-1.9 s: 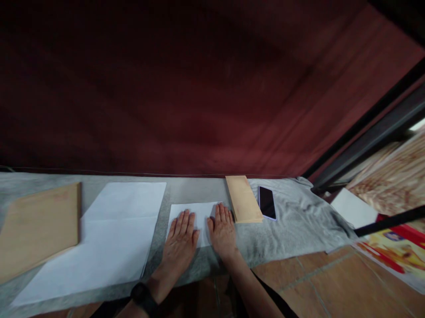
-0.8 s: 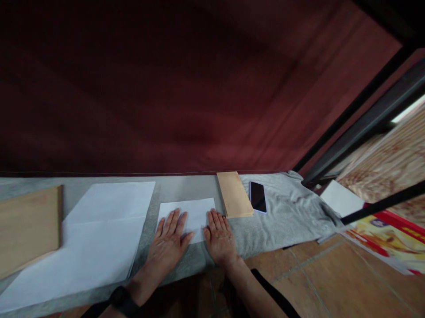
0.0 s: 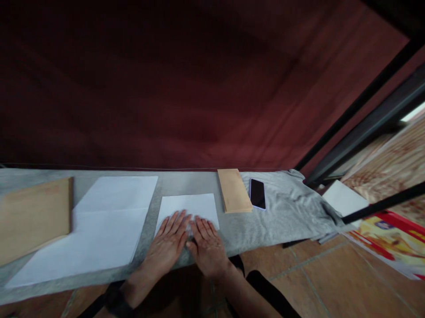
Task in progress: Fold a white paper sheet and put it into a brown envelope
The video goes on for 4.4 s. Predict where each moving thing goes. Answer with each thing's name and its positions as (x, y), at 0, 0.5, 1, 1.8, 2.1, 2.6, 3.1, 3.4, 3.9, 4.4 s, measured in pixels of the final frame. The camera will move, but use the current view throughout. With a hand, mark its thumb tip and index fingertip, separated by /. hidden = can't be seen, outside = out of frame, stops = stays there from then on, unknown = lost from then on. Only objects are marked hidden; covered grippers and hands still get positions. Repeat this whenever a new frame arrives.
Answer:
left hand: (184, 234)/(190, 217) (173, 233)/(171, 217) (191, 247)/(195, 227) (199, 261)/(195, 239) (201, 259)/(195, 239) (198, 249)/(197, 236) (192, 231)/(192, 217) (191, 219)/(193, 206) (188, 212)/(188, 200) (187, 213)/(183, 199)
right hand: (188, 242)/(191, 223) (201, 238)/(208, 218) (195, 233)/(195, 217) (187, 231)/(185, 219) (185, 218)/(186, 208) (185, 208)/(186, 199) (192, 211)/(193, 200) (193, 209)/(193, 199) (194, 209)/(197, 198) (196, 210)/(204, 196)

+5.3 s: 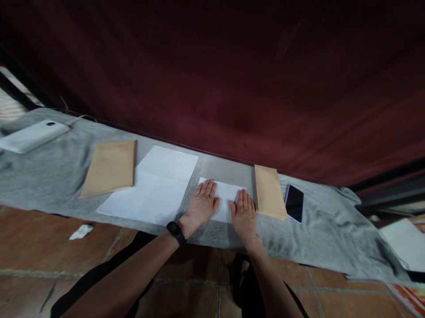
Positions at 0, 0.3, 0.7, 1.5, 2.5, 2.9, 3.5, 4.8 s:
left hand: (218, 199)/(215, 185) (216, 198)/(215, 184) (217, 198)/(214, 184) (229, 232)/(228, 208) (218, 230)/(222, 211) (216, 226)/(212, 203) (224, 228)/(225, 205) (220, 227)/(223, 208)
right hand: (232, 203)/(241, 191) (221, 211)/(226, 196) (226, 214)/(230, 200) (232, 216)/(236, 202) (223, 224)/(225, 207) (228, 222)/(234, 205) (225, 218)/(230, 199) (224, 225)/(226, 208)

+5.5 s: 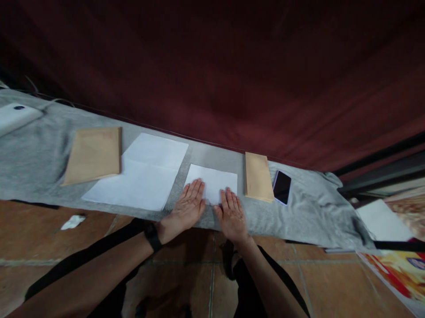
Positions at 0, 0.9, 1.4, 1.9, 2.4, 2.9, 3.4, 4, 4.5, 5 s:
left hand: (203, 201)/(204, 186) (199, 193)/(195, 178) (210, 191)/(213, 179) (205, 185)/(208, 172) (199, 180)/(196, 167) (211, 183)/(214, 173) (208, 181)/(209, 169) (201, 179)/(198, 167) (202, 182)/(200, 168) (209, 194)/(211, 181)
right hand: (217, 207)/(222, 192) (231, 202)/(234, 191) (215, 193)/(216, 181) (215, 188)/(220, 177) (225, 184)/(234, 177) (216, 181)/(216, 173) (215, 180)/(222, 171) (221, 182)/(233, 174) (221, 183)/(230, 174) (214, 189)/(216, 178)

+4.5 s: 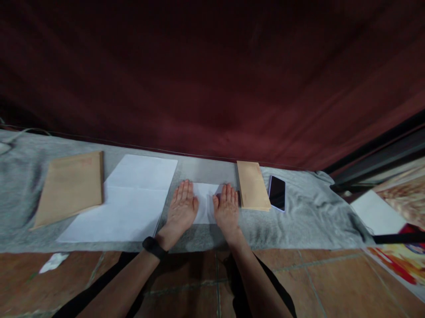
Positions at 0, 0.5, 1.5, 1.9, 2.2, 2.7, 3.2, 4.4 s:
left hand: (195, 200)/(191, 185) (203, 213)/(205, 197) (202, 213)/(201, 197) (200, 211)/(196, 195) (199, 211)/(194, 195) (202, 219)/(203, 201) (205, 227)/(202, 206) (209, 221)/(210, 208)
right hand: (215, 198)/(224, 187) (208, 206)/(209, 193) (214, 208)/(223, 193) (216, 211)/(227, 196) (218, 214)/(228, 199) (212, 230)/(214, 211) (219, 231)/(227, 213) (229, 210)/(226, 213)

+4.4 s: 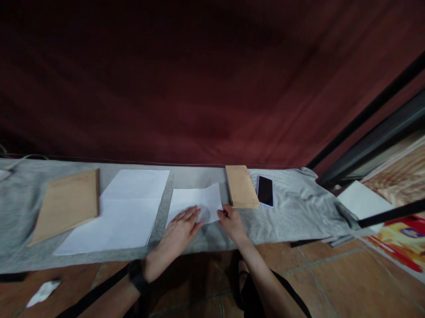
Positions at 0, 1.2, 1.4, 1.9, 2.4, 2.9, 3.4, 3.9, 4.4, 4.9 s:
left hand: (200, 222)/(201, 211) (185, 207)/(184, 206) (185, 207)/(184, 206) (195, 202)/(196, 193) (200, 204)/(195, 191) (192, 203)/(187, 191) (196, 223)/(198, 205) (193, 233)/(189, 212) (198, 247)/(201, 225) (195, 245)/(197, 225)
right hand: (219, 211)/(217, 214) (213, 213)/(205, 211) (205, 213)/(200, 205) (200, 208)/(197, 197) (205, 203)/(206, 191) (207, 201)/(212, 190) (201, 218)/(202, 203) (210, 223)/(213, 207) (202, 239)/(200, 219) (210, 241)/(209, 219)

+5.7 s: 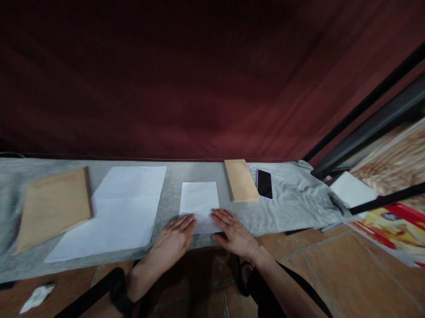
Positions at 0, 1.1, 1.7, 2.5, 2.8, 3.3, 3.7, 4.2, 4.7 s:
left hand: (190, 234)/(198, 224) (186, 233)/(197, 213) (216, 203)/(222, 196) (186, 214)/(189, 199) (200, 233)/(204, 213) (209, 244)/(212, 217) (199, 245)/(202, 217) (198, 235)/(204, 215) (201, 237)/(196, 212)
right hand: (216, 237)/(210, 217) (221, 230)/(208, 213) (214, 232)/(208, 211) (216, 231)/(209, 212) (214, 238)/(210, 217) (211, 220)/(207, 206) (212, 227)/(209, 209) (205, 236)/(202, 217) (213, 226)/(216, 208)

